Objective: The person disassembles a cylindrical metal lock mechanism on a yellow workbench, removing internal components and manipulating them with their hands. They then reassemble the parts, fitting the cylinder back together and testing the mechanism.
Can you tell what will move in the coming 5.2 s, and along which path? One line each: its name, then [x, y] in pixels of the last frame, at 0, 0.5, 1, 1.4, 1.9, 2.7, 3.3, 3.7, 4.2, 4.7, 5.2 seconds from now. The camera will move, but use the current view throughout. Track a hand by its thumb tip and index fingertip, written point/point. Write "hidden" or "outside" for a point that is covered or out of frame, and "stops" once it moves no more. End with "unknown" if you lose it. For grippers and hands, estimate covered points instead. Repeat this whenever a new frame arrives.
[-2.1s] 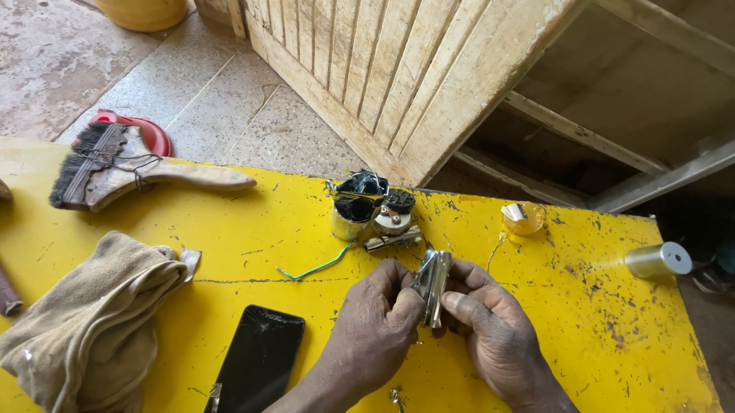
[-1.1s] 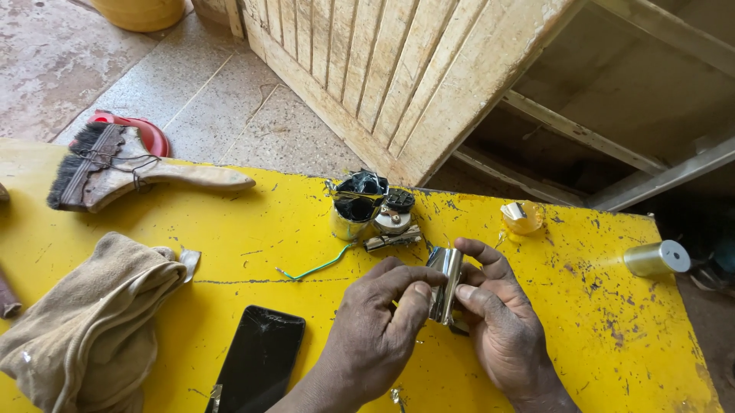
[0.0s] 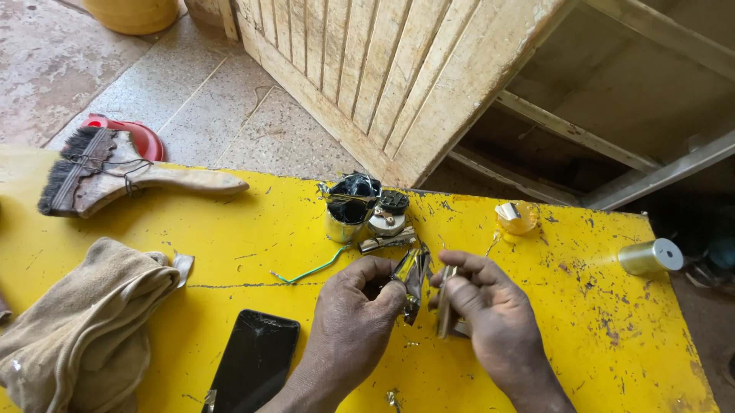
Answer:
shiny foil-wound cylinder core: [446, 302] [382, 340] stops
piece of shiny metallic film: [410, 279] [406, 277] [423, 281] [410, 281] [406, 283] [407, 287] [386, 278] [386, 261] [359, 227] [348, 210] [353, 213]
left hand: [395, 287]/[408, 284] [394, 286]/[402, 285] [407, 279]/[413, 272] [421, 292]/[419, 275] [410, 283]/[416, 275] [421, 290]/[409, 289] [394, 292]/[392, 238] [368, 280]/[373, 256] [340, 251]/[328, 215] [343, 244]/[330, 203] [347, 241]/[336, 205]
right hand: [452, 281]/[443, 258] [437, 291]/[437, 253] [436, 280]/[444, 271] [435, 286]/[449, 284] [429, 304]/[429, 288] [437, 299]/[432, 287] [395, 300]/[400, 297] [398, 280]/[407, 264] [393, 218]/[402, 203] [367, 203]/[369, 195] [367, 208]/[369, 203]

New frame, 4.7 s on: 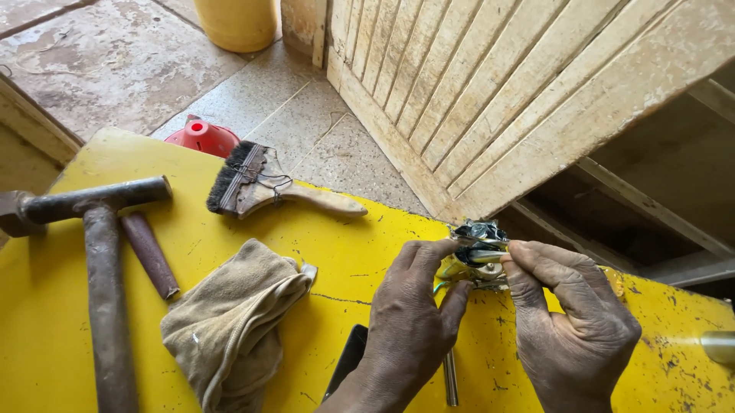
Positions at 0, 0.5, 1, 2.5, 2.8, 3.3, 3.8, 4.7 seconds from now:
piece of shiny metallic film: [482, 255] [485, 258] [486, 257] [496, 298] [489, 292] [516, 272] [501, 260] [473, 243]
left hand: [466, 283]/[458, 244] [466, 281]/[461, 247] [466, 281]/[460, 247] [483, 316]/[486, 303] [473, 302]/[463, 298] [485, 281]/[473, 273] [461, 279]/[466, 244] [450, 273]/[455, 240]
right hand: [509, 254]/[517, 248] [507, 258]/[512, 254] [507, 251]/[519, 247] [509, 313]/[507, 268] [487, 303]/[493, 277] [519, 280]/[525, 257] [502, 265]/[509, 243] [471, 273]/[493, 233]

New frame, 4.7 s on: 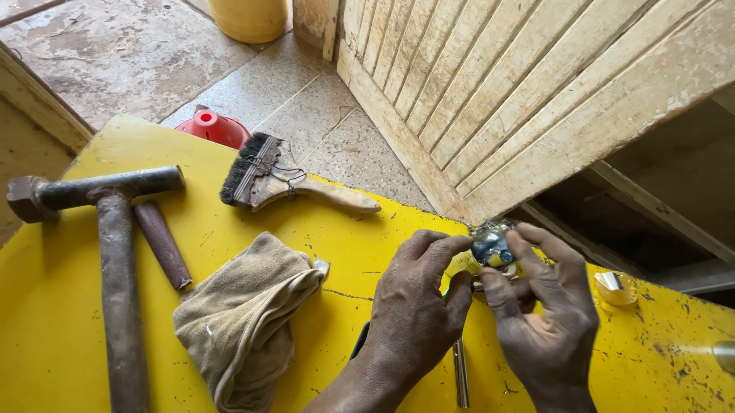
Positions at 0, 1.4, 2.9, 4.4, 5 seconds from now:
shiny foil-wound cylinder core: [461, 372] [473, 359] [534, 340] [528, 328] [528, 327]
small steel blade: hidden [541, 362] [547, 330] [532, 324] [542, 325]
left hand: [465, 273]/[471, 240] [450, 354]/[453, 354] [514, 330]/[506, 315] [516, 327]/[522, 322] [517, 328]/[518, 313]
right hand: [485, 274]/[510, 234] [551, 369]/[548, 366] [541, 341]/[535, 324] [530, 336]/[530, 333] [538, 335]/[538, 328]

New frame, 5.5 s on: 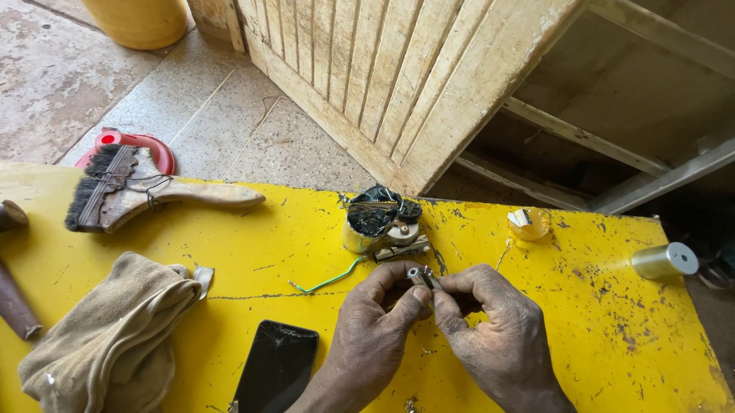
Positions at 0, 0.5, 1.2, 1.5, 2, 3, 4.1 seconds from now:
shiny foil-wound cylinder core: [419, 283] [427, 291] [421, 279] [426, 283] [431, 293] [439, 317] [431, 295]
small steel blade: [434, 281] [442, 288] [437, 281] [442, 284] [473, 282] [478, 292] [485, 292]
left hand: [425, 291]/[428, 276] [426, 291]/[436, 272] [428, 292]/[427, 277] [433, 296]/[435, 281] [433, 294]/[430, 260] [435, 302]/[443, 283] [439, 309]/[428, 270]
right hand: [438, 294]/[436, 288] [446, 300]/[450, 296] [440, 294]/[442, 289] [443, 296]/[444, 291] [460, 293]/[447, 270] [453, 295]/[449, 303] [464, 297]/[460, 313]

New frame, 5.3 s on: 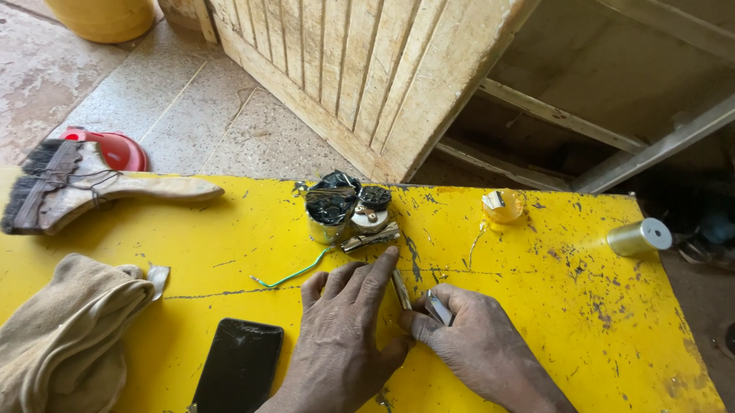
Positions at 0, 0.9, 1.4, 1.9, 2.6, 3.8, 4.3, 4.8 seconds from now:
shiny foil-wound cylinder core: [401, 291] [408, 306] [407, 305] [409, 305] stops
small steel blade: [439, 309] [436, 337] [425, 317] [425, 316] [416, 288] [438, 309] [428, 317] [413, 299]
left hand: [405, 335]/[394, 250] [414, 347]/[390, 252] [412, 348]/[391, 253] [410, 346]/[391, 251] [408, 355]/[394, 256] [417, 346]/[406, 281] [412, 344]/[400, 268] [410, 346]/[401, 266]
right hand: [402, 318]/[416, 328] [429, 331]/[428, 326] [428, 329]/[424, 321] [422, 309]/[413, 301] [416, 286]/[410, 282] [436, 299]/[431, 297] [425, 305]/[421, 305] [415, 306]/[409, 300]

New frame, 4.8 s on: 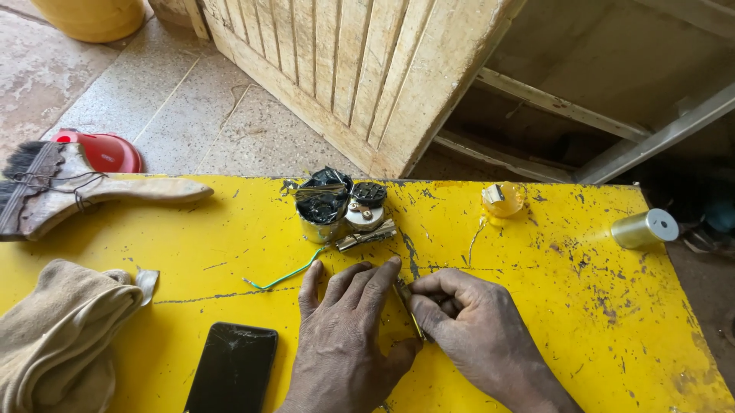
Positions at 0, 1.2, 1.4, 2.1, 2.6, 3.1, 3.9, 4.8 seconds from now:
shiny foil-wound cylinder core: [409, 310] [406, 298] [406, 275] [406, 282] [406, 289] [408, 285] [404, 286] [410, 282]
left hand: [408, 346]/[397, 264] [392, 293]/[400, 274] [394, 277]/[383, 242] [399, 285]/[409, 263] [392, 278]/[387, 249] [383, 266]/[401, 275] [391, 270]/[394, 271] [383, 269]/[382, 257]
right hand: [413, 305]/[407, 299] [416, 314]/[408, 299] [413, 304]/[409, 268] [426, 312]/[417, 284] [423, 306]/[406, 290] [425, 305]/[409, 279] [415, 321]/[419, 293] [419, 311]/[413, 277]

